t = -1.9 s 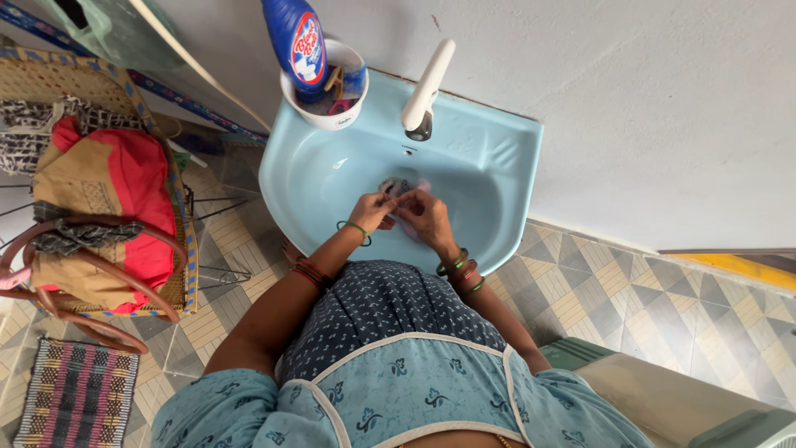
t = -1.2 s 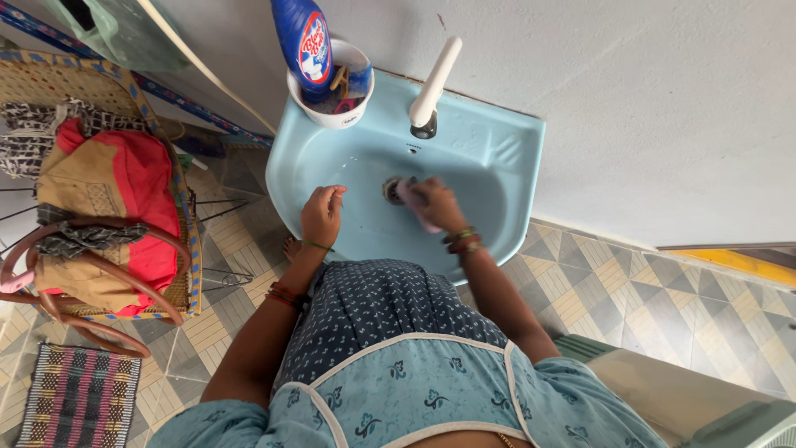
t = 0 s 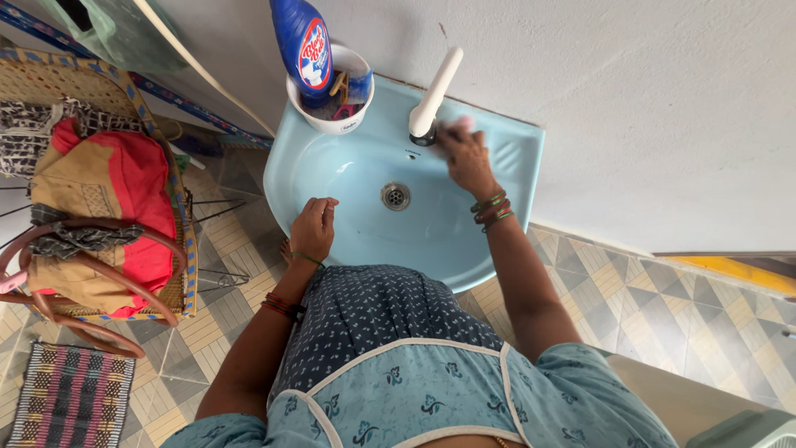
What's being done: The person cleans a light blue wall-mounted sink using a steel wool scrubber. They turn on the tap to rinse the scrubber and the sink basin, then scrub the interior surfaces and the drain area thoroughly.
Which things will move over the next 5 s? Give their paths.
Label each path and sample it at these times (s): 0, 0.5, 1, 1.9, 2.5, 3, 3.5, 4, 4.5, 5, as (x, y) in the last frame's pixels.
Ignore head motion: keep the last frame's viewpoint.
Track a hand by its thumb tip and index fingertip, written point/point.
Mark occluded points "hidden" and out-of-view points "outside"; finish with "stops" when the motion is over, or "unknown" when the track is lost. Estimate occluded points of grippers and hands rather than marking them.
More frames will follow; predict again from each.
pink pad with steel wool scrubber: (455, 137) (505, 132) (501, 151) (516, 150) (461, 140) (468, 142) (509, 152) (518, 144) (464, 135) (492, 147)
right hand: (451, 158)/(437, 134) (493, 146)/(503, 120) (491, 148)/(501, 120) (506, 151)/(520, 128) (459, 157)/(452, 133) (459, 156)/(459, 128) (502, 146)/(509, 134) (511, 135)/(525, 119) (460, 141)/(461, 115) (484, 159)/(491, 130)

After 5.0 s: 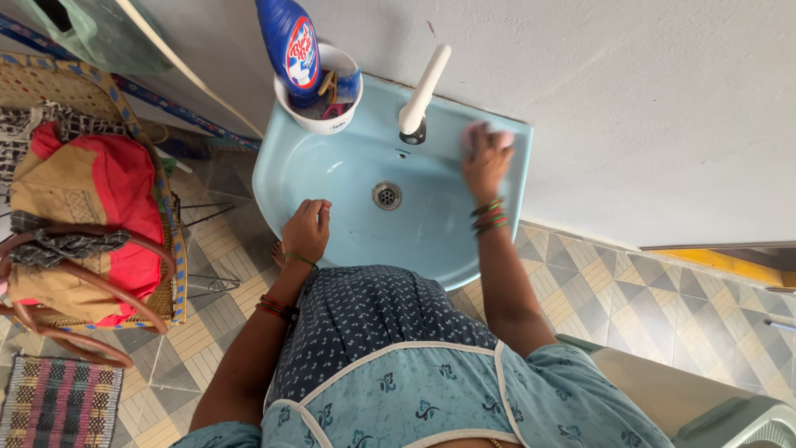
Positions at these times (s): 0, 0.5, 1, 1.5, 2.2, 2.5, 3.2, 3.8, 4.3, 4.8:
pink pad with steel wool scrubber: (483, 142) (490, 153) (499, 146) (496, 142) (497, 133) (444, 169) (452, 179) (484, 120) (452, 136) (506, 146)
right hand: (474, 154)/(481, 125) (485, 143)/(495, 127) (495, 143)/(512, 123) (494, 132)/(501, 114) (495, 132)/(499, 108) (442, 166)/(436, 147) (449, 182)/(442, 156) (474, 129)/(487, 103) (441, 144)/(431, 117) (500, 134)/(505, 119)

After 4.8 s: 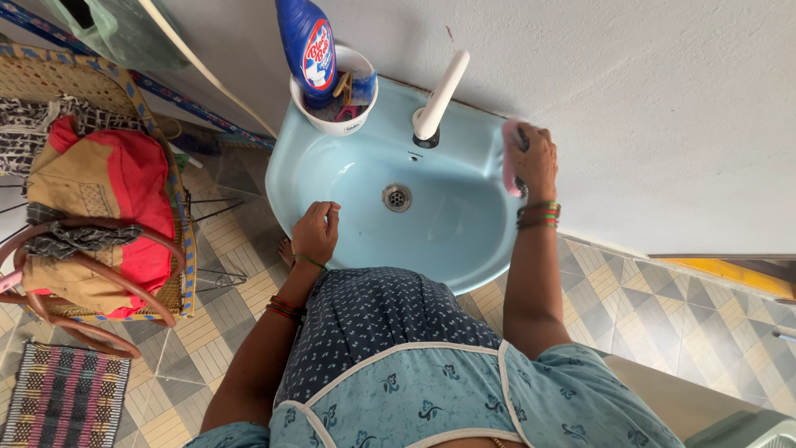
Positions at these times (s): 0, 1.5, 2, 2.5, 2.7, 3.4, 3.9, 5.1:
pink pad with steel wool scrubber: (515, 154) (470, 160) (445, 170) (507, 153) (484, 188) (508, 153) (461, 202) (519, 156)
white curved tap spout: (443, 93) (443, 93) (443, 93) (443, 93) (443, 93) (443, 93) (443, 93) (492, 72)
left hand: (334, 208)/(335, 210) (335, 205)/(336, 206) (335, 207)/(337, 207) (337, 207)/(339, 208) (337, 206)/(339, 207) (334, 206)/(336, 206) (372, 106)/(386, 110) (466, 103)/(463, 125)
right hand: (509, 142)/(514, 128) (468, 158)/(462, 136) (440, 168)/(432, 151) (497, 152)/(500, 132) (479, 183)/(470, 165) (501, 145)/(507, 127) (457, 198)/(459, 173) (503, 158)/(514, 137)

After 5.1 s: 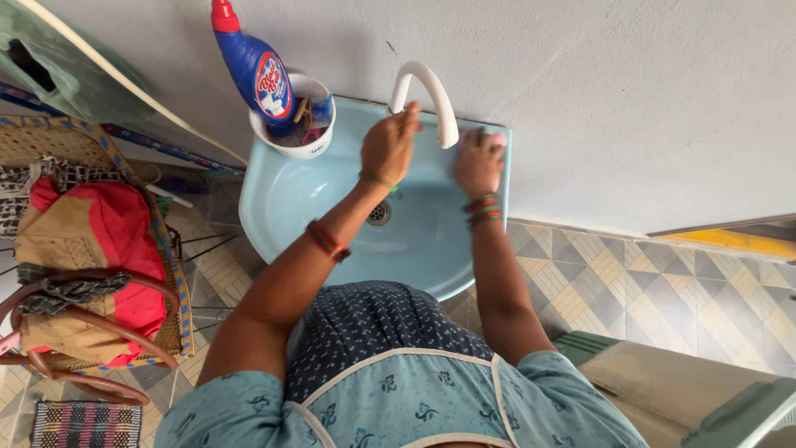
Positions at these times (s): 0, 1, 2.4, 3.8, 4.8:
pink pad with steel wool scrubber: (481, 149) (465, 152) (417, 183) (348, 113) (386, 152)
white tub holding blue cleaner bottle and toiletries: (294, 117) (294, 117) (294, 117) (246, 135) (260, 125)
white curved tap spout: (427, 77) (410, 46) stops
left hand: (414, 108)/(417, 129) (327, 207)/(329, 186) (312, 194)/(323, 181) (217, 135)/(218, 131) (234, 129)/(236, 128)
right hand: (466, 154)/(474, 131) (447, 149)/(446, 135) (414, 185)/(403, 162) (345, 129)/(338, 103) (381, 165)/(382, 139)

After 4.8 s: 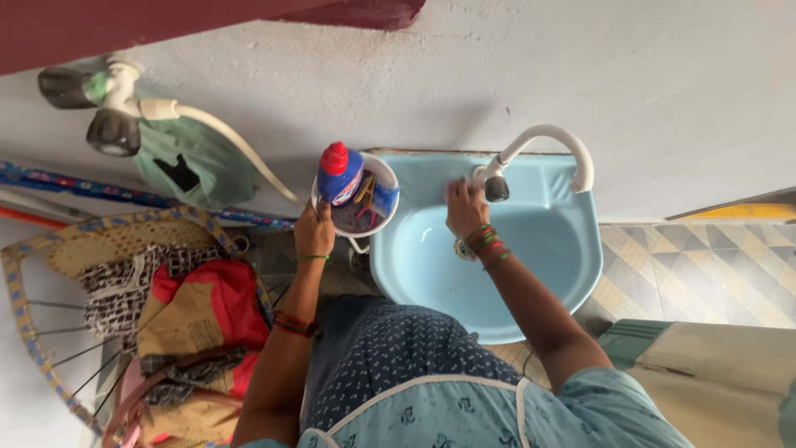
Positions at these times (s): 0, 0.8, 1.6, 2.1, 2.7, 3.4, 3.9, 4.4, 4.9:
pink pad with steel wool scrubber: (458, 193) (469, 156) (446, 185) (479, 231) (445, 193) (448, 264) (456, 258) (442, 243) (421, 278)
white tub holding blue cleaner bottle and toiletries: (356, 195) (388, 179) (386, 182) (381, 176) (374, 174) (389, 167) (421, 154) (423, 154) (429, 148)
left hand: (326, 199)/(324, 196) (356, 183)/(355, 182) (354, 185)/(351, 181) (350, 183)/(347, 176) (341, 183)/(339, 177) (357, 170)/(352, 166) (388, 153)/(382, 150) (383, 148)/(373, 151) (377, 205)/(360, 200)
right hand: (455, 206)/(451, 181) (463, 158)/(473, 140) (443, 185)/(442, 172) (469, 225)/(467, 221) (453, 205)/(432, 202) (448, 265)/(435, 276) (451, 265)/(444, 246) (437, 253)/(431, 229) (424, 291)/(409, 289)

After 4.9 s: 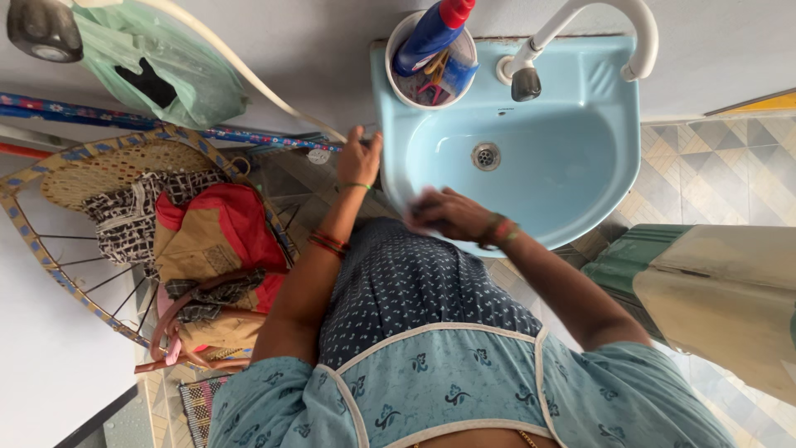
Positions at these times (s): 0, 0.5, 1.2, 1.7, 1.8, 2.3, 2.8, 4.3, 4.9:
pink pad with steel wool scrubber: (427, 214) (439, 144) (427, 150) (433, 194) (431, 198) (462, 215) (552, 174) (557, 127) (380, 200)
left hand: (378, 134)/(360, 129) (395, 160)/(377, 153) (393, 161)/(374, 154) (392, 155)/(373, 146) (390, 153)/(371, 146) (390, 152)/(370, 140) (390, 151)/(373, 139) (344, 185)/(317, 170) (338, 184)/(315, 170)
right hand: (430, 227)/(414, 226) (437, 145)/(452, 126) (427, 133)/(429, 138) (434, 185)/(434, 167) (431, 202)/(425, 184) (466, 217)/(454, 204) (547, 159)/(557, 146) (546, 126)/(550, 107) (383, 218)/(369, 200)

